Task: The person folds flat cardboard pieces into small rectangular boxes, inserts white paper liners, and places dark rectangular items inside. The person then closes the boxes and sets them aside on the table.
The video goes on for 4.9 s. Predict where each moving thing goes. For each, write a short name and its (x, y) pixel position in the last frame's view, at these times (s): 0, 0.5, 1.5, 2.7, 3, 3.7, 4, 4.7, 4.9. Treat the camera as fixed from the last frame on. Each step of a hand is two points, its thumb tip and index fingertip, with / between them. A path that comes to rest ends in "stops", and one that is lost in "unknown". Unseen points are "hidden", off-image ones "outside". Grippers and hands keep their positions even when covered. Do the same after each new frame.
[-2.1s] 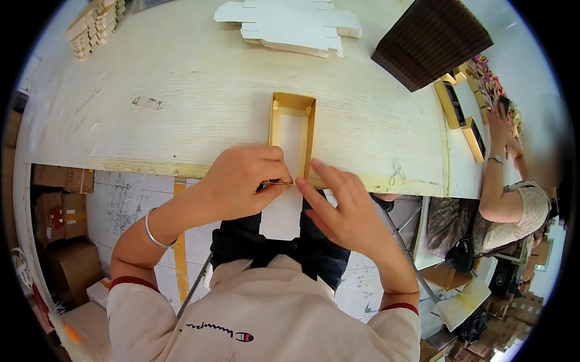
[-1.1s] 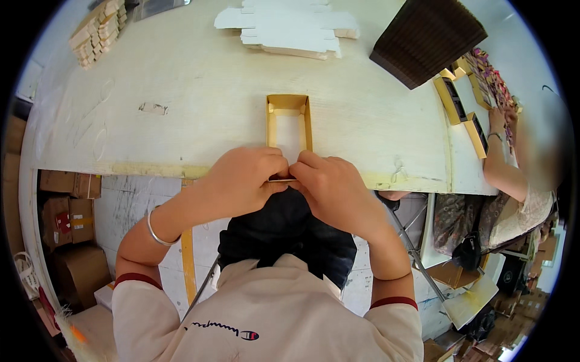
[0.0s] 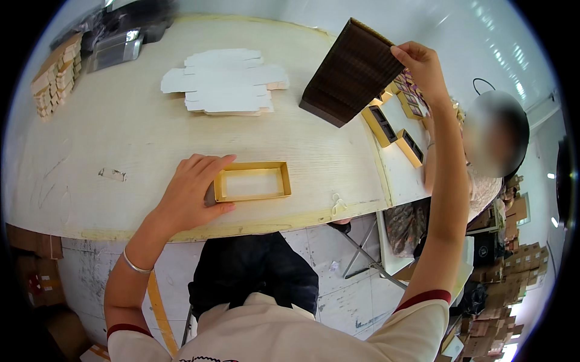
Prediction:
gold and white folding cardboard box: (252, 182) (252, 182) (264, 202) (250, 199) (253, 197) (282, 177) (380, 149) (387, 155) (388, 154)
dark brown plastic insert tray: (376, 36) (387, 34) (264, 196) (253, 195) (255, 194) (287, 173) (387, 144) (393, 151) (394, 153)
gold and white folding cardboard box: (225, 81) (225, 81) (225, 81) (225, 81) (225, 81) (225, 81) (225, 81) (246, 97) (240, 200)
left hand: (228, 207)/(233, 160) (230, 207)/(232, 154) (236, 215)/(256, 166) (244, 222)/(259, 163) (248, 224)/(259, 168) (249, 203)/(236, 133) (215, 126)/(222, 90) (213, 125)/(221, 117) (229, 242)/(228, 238)
right hand: (390, 50)/(390, 55) (426, 41)/(408, 46) (293, 224)/(283, 194) (281, 230)/(272, 200) (275, 227)/(273, 209) (306, 210)/(307, 183) (376, 164)/(389, 146) (382, 176)/(395, 164) (296, 245)/(304, 233)

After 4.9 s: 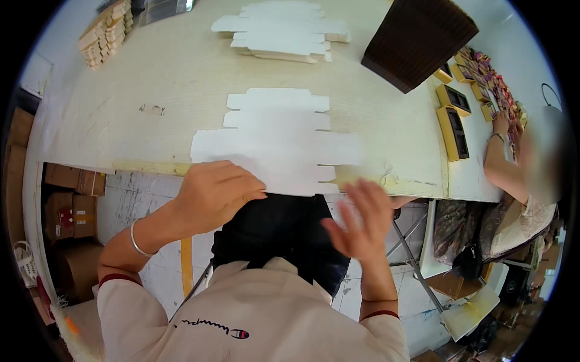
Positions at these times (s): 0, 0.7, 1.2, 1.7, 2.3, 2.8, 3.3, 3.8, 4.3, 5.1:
gold and white folding cardboard box: (276, 142) (267, 136) (264, 151) (260, 161) (264, 152) (285, 136) (284, 130) (281, 123) (285, 116) (290, 124)
left hand: (257, 188)/(257, 183) (265, 186)/(261, 175) (243, 160)/(245, 147) (260, 141)/(263, 141) (242, 176)/(254, 150) (275, 182)/(280, 136) (274, 173)/(279, 153) (285, 167)/(282, 162) (285, 147)/(284, 135) (269, 172)/(264, 169)
right hand: (332, 210)/(344, 197) (298, 184)/(296, 174) (246, 201)/(238, 165) (289, 180)/(287, 167) (261, 171)/(272, 165) (289, 185)/(291, 168) (283, 168)/(285, 149) (304, 192)/(291, 168) (292, 161)/(299, 139) (279, 185)/(285, 178)

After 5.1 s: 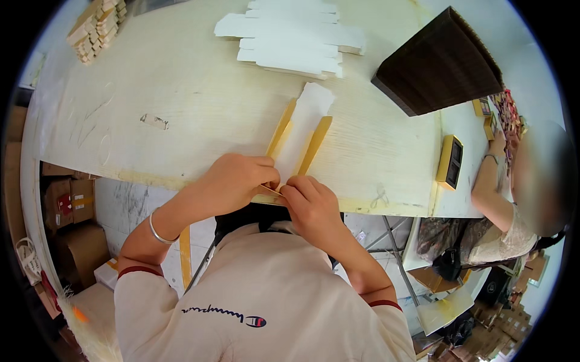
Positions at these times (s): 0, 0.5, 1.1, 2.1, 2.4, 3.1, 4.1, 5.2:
gold and white folding cardboard box: (295, 149) (305, 146) (303, 148) (300, 136) (304, 136) (321, 153) (340, 158) (304, 179)
dark brown plastic insert tray: hidden hidden hidden hidden hidden hidden (490, 55) (333, 162)
left hand: (272, 190)/(268, 187) (277, 180)/(287, 159) (287, 189)/(286, 176) (289, 171)/(291, 153) (291, 167)/(294, 145) (276, 173)/(277, 162) (285, 159)/(271, 106) (285, 167)/(288, 113)
right hand: (281, 200)/(286, 196) (301, 194)/(301, 175) (304, 182)/(312, 178) (306, 177)/(307, 150) (305, 177)/(303, 156) (302, 176)/(303, 168) (468, 101)/(484, 91) (349, 155)/(336, 134)

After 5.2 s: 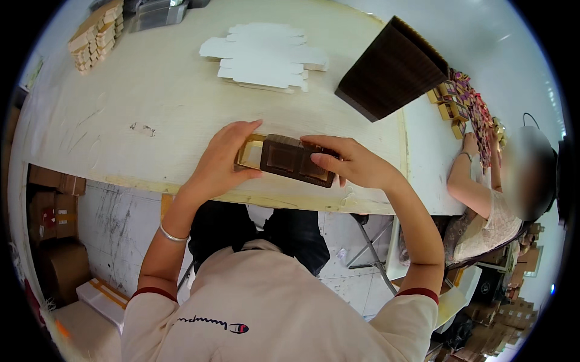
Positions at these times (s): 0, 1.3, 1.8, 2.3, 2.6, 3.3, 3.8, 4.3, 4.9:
gold and white folding cardboard box: (267, 156) (273, 161) (269, 160) (293, 163) (412, 167) stops
dark brown plastic insert tray: (299, 160) (275, 158) (271, 161) (296, 160) (419, 165) stops
gold and white folding cardboard box: (264, 55) (264, 55) (264, 55) (264, 55) (264, 55) (263, 52) (261, 148) (258, 153) (257, 158)
left hand: (258, 173)/(260, 123) (277, 189)/(282, 127) (273, 195)/(288, 144) (284, 206)/(290, 142) unknown
right hand: (314, 155)/(303, 140) (295, 184)/(287, 165) (294, 174)/(292, 156) (311, 197)/(320, 167) (413, 190)/(424, 174) (270, 82)/(277, 73) (287, 188)/(286, 177) (269, 206)/(267, 185) (267, 193)/(267, 190)

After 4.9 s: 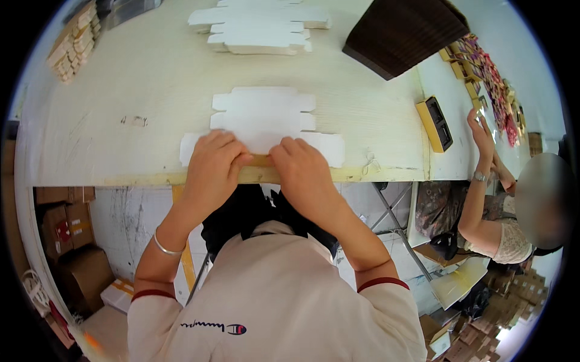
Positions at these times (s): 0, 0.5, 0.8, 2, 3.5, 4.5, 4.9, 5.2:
gold and white folding cardboard box: (263, 133) (253, 158) (266, 153) (286, 141) (283, 125) (286, 144) (284, 147) (276, 145)
left hand: (246, 162)/(243, 154) (233, 151)/(238, 143) (249, 134)/(258, 134) (270, 180)/(278, 147) (285, 156)/(280, 146) (263, 166)/(269, 158) (260, 178)/(272, 162) (271, 193)/(269, 179)
right hand: (278, 170)/(278, 167) (301, 191)/(292, 163) (291, 179)/(288, 167) (291, 181)/(289, 160) (291, 165)/(293, 142) (302, 176)/(293, 162) (312, 185)/(299, 167) (291, 178)/(296, 173)

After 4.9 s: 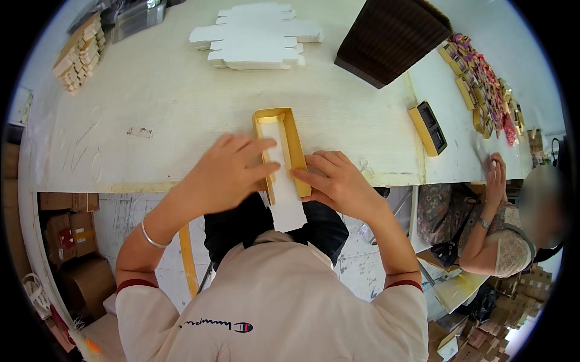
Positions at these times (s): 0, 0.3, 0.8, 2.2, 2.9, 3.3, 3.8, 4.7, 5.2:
gold and white folding cardboard box: (281, 156) (273, 154) (271, 146) (276, 138) (276, 136) (285, 147) (278, 141) (286, 133) (288, 142)
dark brown plastic insert tray: hidden hidden hidden hidden hidden hidden outside outside (330, 142)
left hand: (258, 186)/(269, 170) (269, 199)/(267, 186) (276, 185)/(275, 182) (273, 177)/(273, 166) (274, 175)/(273, 173) (271, 182)/(265, 172) (264, 166)/(256, 124) (265, 161)/(255, 120) (271, 170)/(267, 114)
right hand: (309, 192)/(295, 174) (288, 186)/(293, 181) (303, 189)/(290, 173) (289, 179)/(286, 163) (286, 176)/(288, 168) (306, 130)/(303, 101) (309, 138)/(287, 106) (426, 19)/(435, 26) (339, 117)/(345, 130)

